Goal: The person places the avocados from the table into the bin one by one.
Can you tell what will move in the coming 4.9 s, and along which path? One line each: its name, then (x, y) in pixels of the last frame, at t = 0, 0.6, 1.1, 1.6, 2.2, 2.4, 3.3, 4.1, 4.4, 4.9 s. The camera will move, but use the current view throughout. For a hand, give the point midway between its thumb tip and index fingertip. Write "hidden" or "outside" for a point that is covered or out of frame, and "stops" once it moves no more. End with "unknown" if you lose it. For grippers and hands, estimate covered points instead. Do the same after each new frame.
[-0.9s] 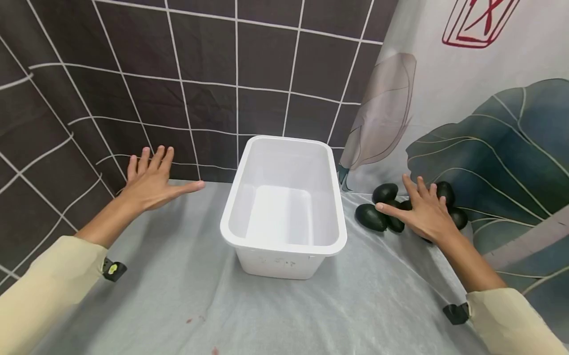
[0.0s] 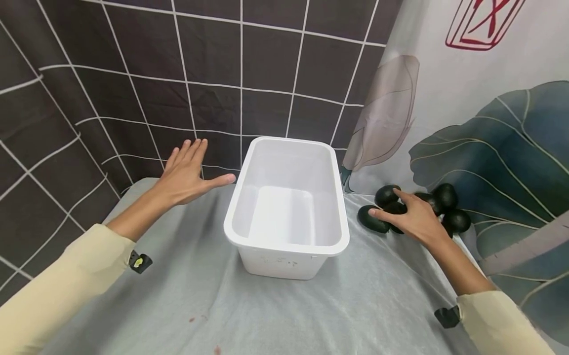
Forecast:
dark green avocado: (373, 219) (373, 219) (373, 219) (373, 217) (373, 215) (373, 215) (371, 215) (373, 208) (374, 204) (375, 197)
left hand: (220, 157) (240, 157) (253, 158) (263, 161) (273, 162) (273, 162) (268, 160) stops
right hand: (389, 199) (385, 204) (381, 207) (376, 211) (376, 214) (376, 215) (375, 214) (377, 207) (378, 203) (380, 195)

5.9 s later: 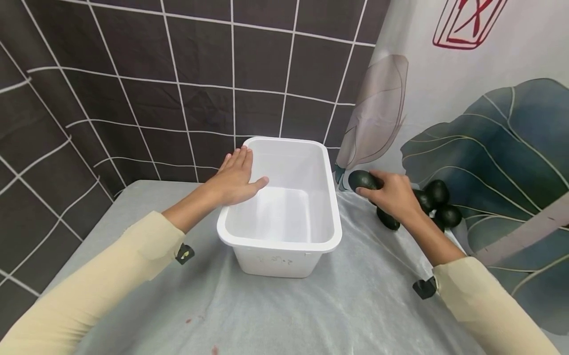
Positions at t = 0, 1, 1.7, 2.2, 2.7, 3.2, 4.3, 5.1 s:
dark green avocado: (364, 181) (356, 167) (354, 162) (352, 153) (347, 146) (336, 141) (311, 148) (275, 209)
right hand: (367, 180) (359, 166) (358, 159) (356, 151) (351, 145) (339, 138) (314, 147) (321, 146)

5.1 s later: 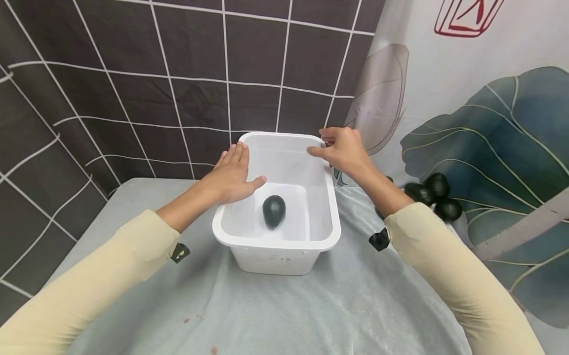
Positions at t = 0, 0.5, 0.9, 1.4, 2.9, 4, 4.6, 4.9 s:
right hand: (319, 141) (326, 142) (330, 144) (335, 146) (349, 163) (358, 173) (362, 178) (365, 180)

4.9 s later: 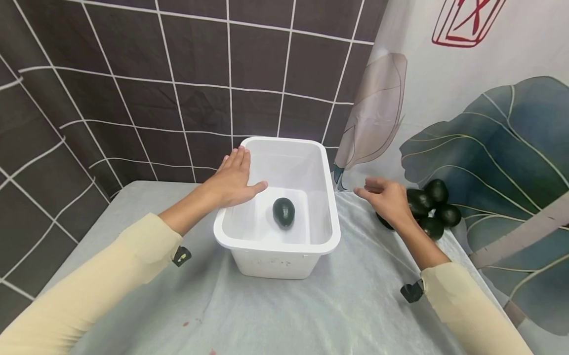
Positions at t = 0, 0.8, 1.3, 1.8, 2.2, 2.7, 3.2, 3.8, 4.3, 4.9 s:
right hand: (365, 185) (378, 190) (385, 192) (389, 194) (394, 196) (396, 199) (393, 203) (392, 198) (385, 205) (384, 206)

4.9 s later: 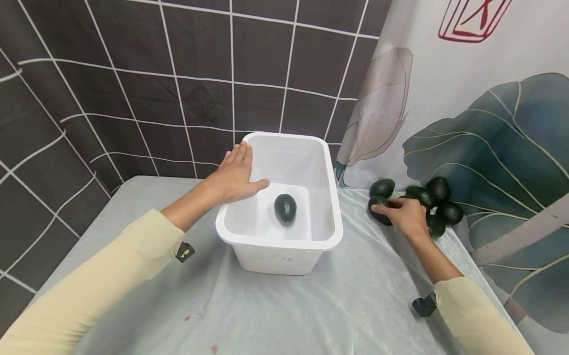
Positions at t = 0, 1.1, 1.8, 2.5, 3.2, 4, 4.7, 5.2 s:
dark green avocado: (380, 210) (382, 198) (378, 189) (377, 182) (374, 172) (368, 164) (362, 158) (359, 156)
right hand: (386, 203) (388, 189) (384, 182) (383, 176) (380, 166) (370, 157) (365, 152) (362, 148)

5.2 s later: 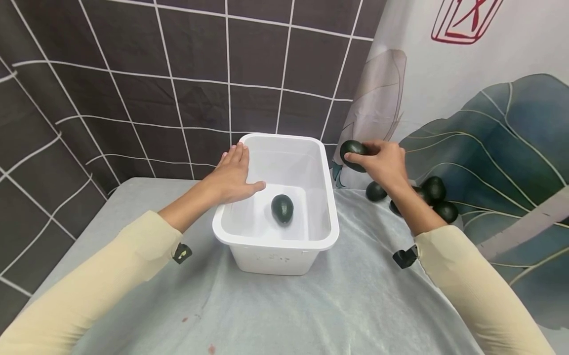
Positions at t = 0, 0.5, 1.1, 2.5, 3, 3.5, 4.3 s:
dark green avocado: (355, 156) (352, 152) (346, 146) (322, 140) (313, 144) (309, 145) (298, 196)
right hand: (357, 148) (354, 145) (346, 140) (325, 133) (315, 138) (310, 139) (315, 139)

